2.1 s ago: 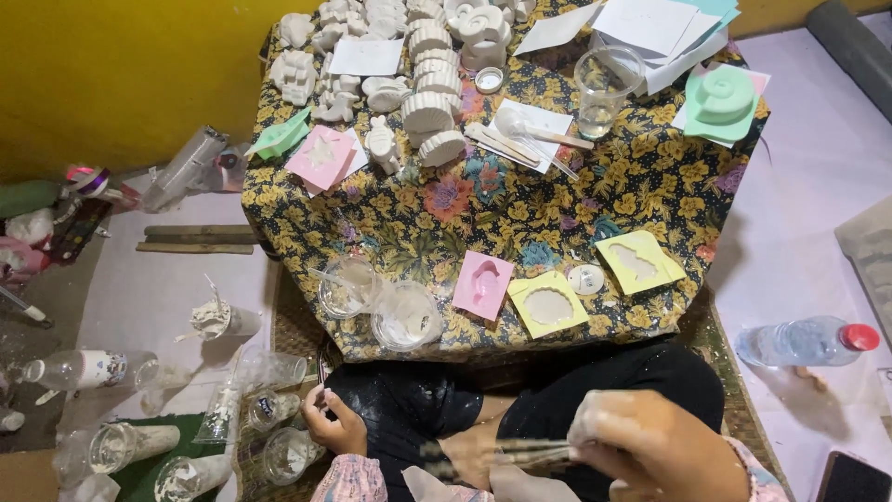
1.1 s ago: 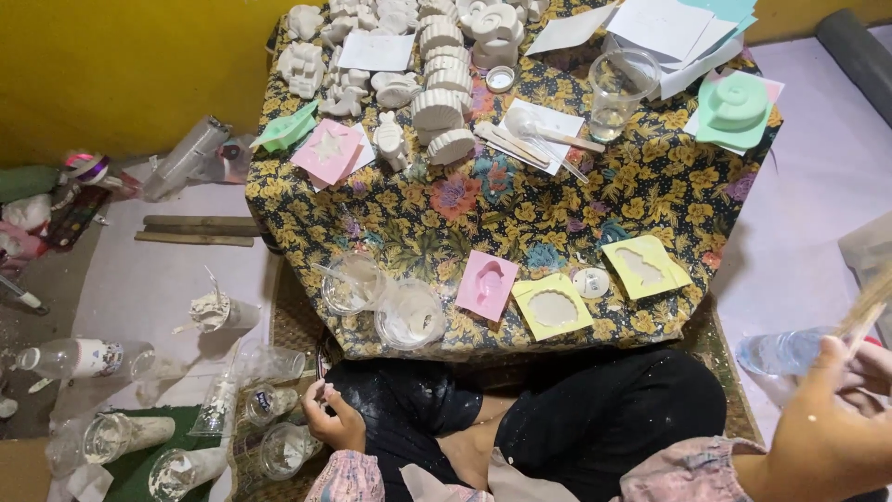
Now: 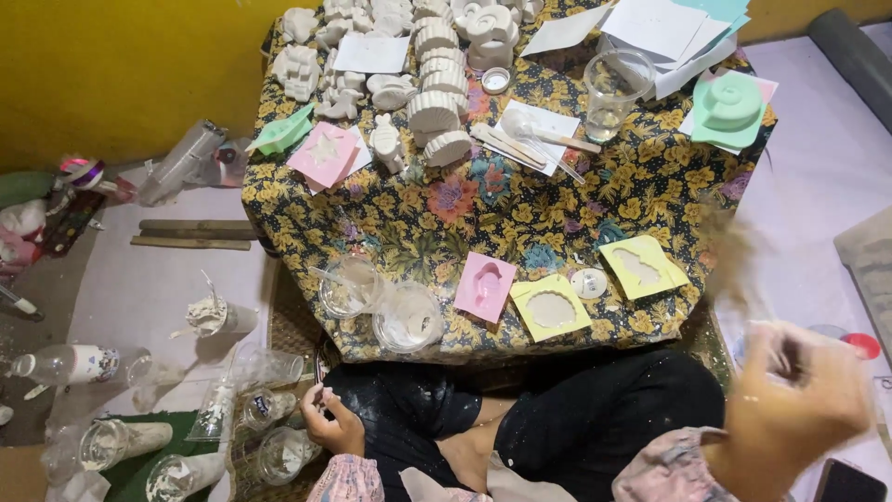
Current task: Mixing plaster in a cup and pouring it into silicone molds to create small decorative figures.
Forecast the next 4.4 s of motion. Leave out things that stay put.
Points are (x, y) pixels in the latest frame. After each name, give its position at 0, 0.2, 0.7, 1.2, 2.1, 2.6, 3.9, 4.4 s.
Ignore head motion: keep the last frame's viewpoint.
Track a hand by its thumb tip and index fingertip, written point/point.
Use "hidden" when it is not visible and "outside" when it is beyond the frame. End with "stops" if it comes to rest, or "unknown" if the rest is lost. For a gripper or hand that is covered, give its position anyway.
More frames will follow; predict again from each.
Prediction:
woven wooden stick hand fan: (734, 272) (690, 303) (575, 478) (606, 357) (558, 343) (559, 340) (592, 323) (507, 365)
left hand: (326, 396)/(321, 385) (327, 395)/(322, 385) (322, 403)/(325, 387) (324, 402)/(327, 385) (325, 399)/(324, 388) (327, 398)/(324, 388) (326, 396)/(323, 386) (390, 432)/(385, 416)
right hand: (777, 332)/(773, 347) (694, 364)/(710, 355) (640, 424)/(647, 431) (657, 355)/(655, 341) (606, 336)/(610, 317) (611, 331)/(615, 315) (620, 327)/(623, 316) (582, 341)/(585, 335)

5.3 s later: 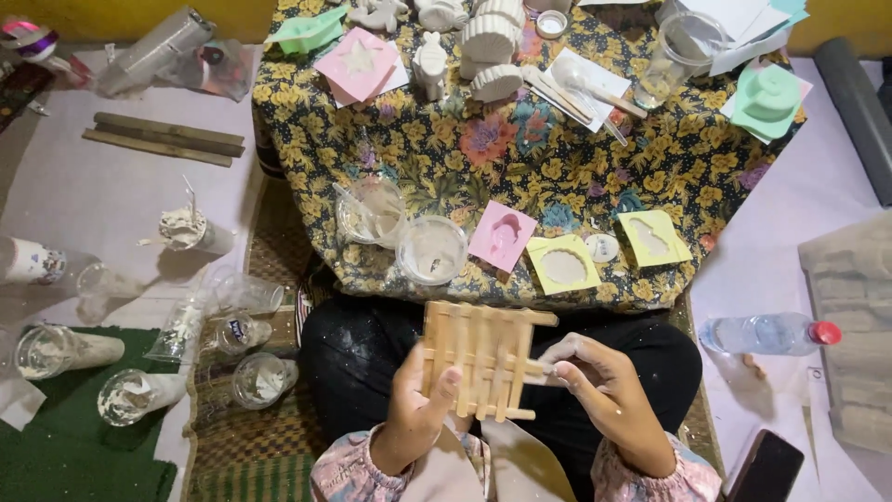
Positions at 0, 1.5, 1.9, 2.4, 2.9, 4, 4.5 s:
woven wooden stick hand fan: (478, 360) (461, 366) (466, 365) (469, 371) (469, 371) (443, 342) (475, 342)
left hand: (458, 375)/(461, 339) (451, 377)/(449, 357) (455, 389)/(452, 370) (457, 389)/(458, 370) (458, 389)/(455, 362) (445, 368)/(448, 362) (380, 369)/(379, 322)
right hand: (555, 364)/(542, 369) (541, 389)/(536, 396) (542, 380)/(525, 383) (541, 391)/(528, 386) (532, 394)/(532, 396) (517, 339)/(516, 315) (536, 326)/(560, 253)

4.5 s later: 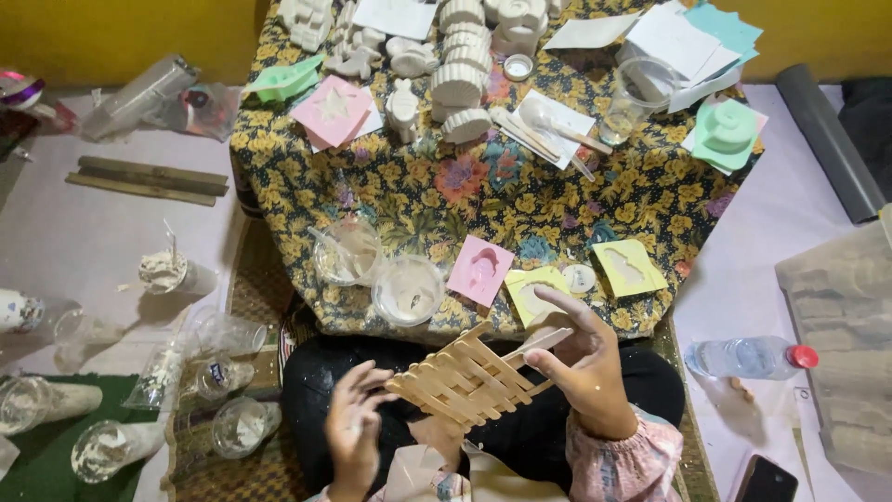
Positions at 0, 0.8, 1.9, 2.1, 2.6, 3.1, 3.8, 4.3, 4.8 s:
woven wooden stick hand fan: (463, 381) (583, 303) (555, 294) (582, 275) (568, 279) (593, 281) (677, 304) (615, 335) (639, 348)
yellow silicone mold with round scalloped cavity: (537, 294) (537, 294) (537, 294) (537, 294) (537, 294) (537, 294) (545, 295) (523, 330) (526, 358)
left hand: (371, 412)/(369, 364) (322, 372)/(304, 361) (317, 372)/(296, 363) (315, 372)/(295, 363) (315, 372)/(295, 364) (317, 375)/(296, 367) (532, 321)/(533, 329) (510, 351)/(516, 348) (505, 390)/(501, 391)
right hand: (521, 362)/(539, 289) (617, 305)/(613, 283) (594, 277)/(666, 208) (606, 276)/(676, 215) (601, 279)/(660, 214) (629, 286)/(684, 226) (643, 361)/(636, 329) (566, 359)/(557, 346) (564, 380)/(566, 379)

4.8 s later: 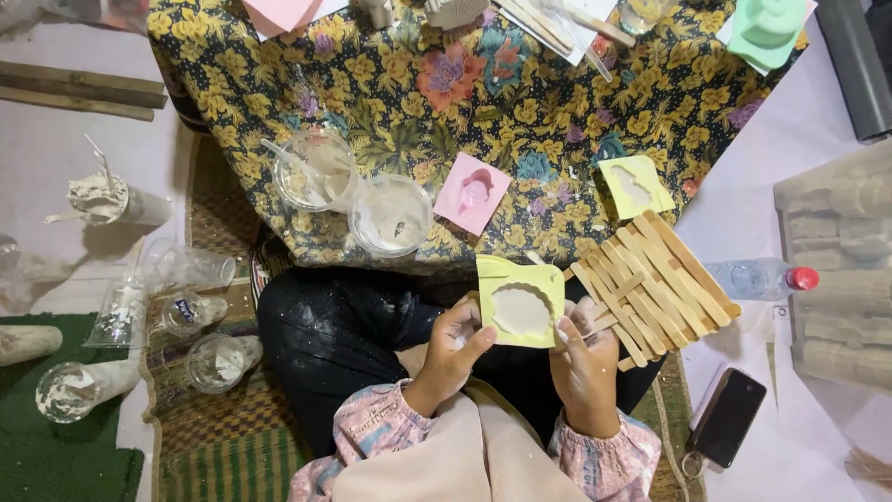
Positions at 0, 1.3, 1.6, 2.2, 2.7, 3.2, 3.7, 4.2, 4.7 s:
woven wooden stick hand fan: (649, 289) (643, 301) (643, 300) (639, 296) (647, 291) (606, 296) (592, 280) (567, 365) (557, 311)
yellow silicone mold with round scalloped cavity: (521, 303) (481, 313) (480, 313) (487, 316) (491, 315) (452, 315) (426, 326) (413, 346) (405, 358)
left hand: (494, 335)/(490, 335) (492, 336)/(470, 300) (487, 338)/(470, 296) (442, 311)/(448, 305) (440, 299)/(454, 313) (449, 309)/(490, 280) (432, 317)/(473, 293) (430, 321)/(459, 309) (422, 322)/(451, 309)
right hand: (561, 322)/(562, 321) (529, 351)/(544, 335) (530, 351)/(542, 335) (538, 349)/(556, 337) (548, 345)/(574, 339) (517, 343)/(520, 303) (630, 347)/(612, 322) (682, 380)/(620, 333) (650, 358)/(655, 346)

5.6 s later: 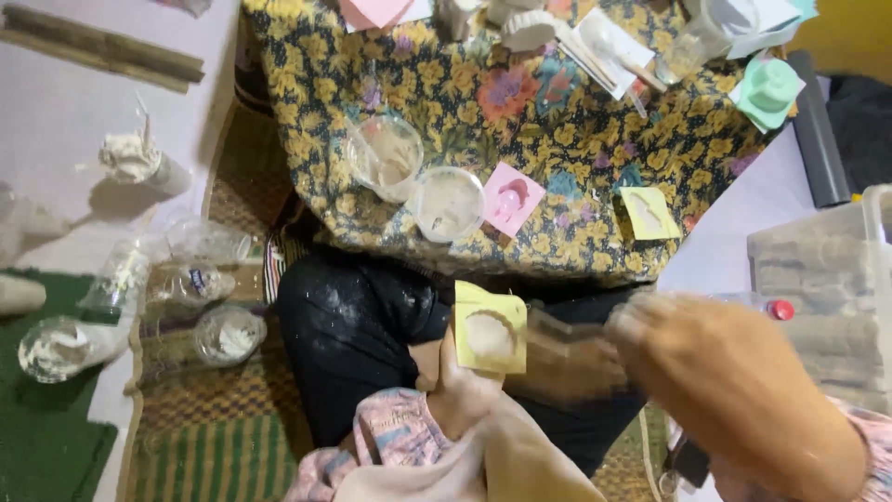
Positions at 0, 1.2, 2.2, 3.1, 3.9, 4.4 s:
woven wooden stick hand fan: (569, 363) (602, 247) (564, 393) (612, 250) (586, 339) (568, 398)
right hand: (633, 342)/(640, 337) (631, 349)/(656, 356) (648, 332)/(678, 339) (652, 319)/(682, 318) (729, 408)/(708, 355) (659, 373)/(678, 372)

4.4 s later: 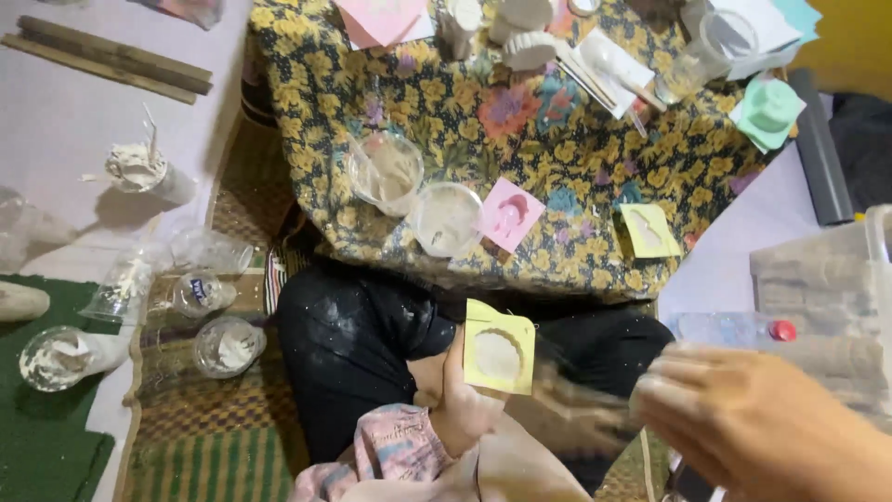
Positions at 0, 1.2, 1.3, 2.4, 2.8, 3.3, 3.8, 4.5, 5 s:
woven wooden stick hand fan: (569, 416) (601, 269) (528, 465) (609, 244) (591, 256) (534, 446) (611, 252) (534, 465) (601, 266)
left hand: (464, 327)/(497, 316) (467, 330)/(493, 323) (465, 328)/(502, 327) (464, 334)/(496, 325) (466, 328)/(542, 346) (465, 337)/(497, 329) (464, 328)/(503, 316) (467, 331)/(494, 331) (467, 332)/(494, 326)
right hand: (659, 391)/(678, 391) (667, 377)/(663, 372) (657, 391)/(657, 382) (643, 405)/(628, 384) (629, 417)/(618, 398) (646, 394)/(639, 379) (650, 415)/(638, 395) (660, 417)/(638, 387) (652, 394)/(647, 370)

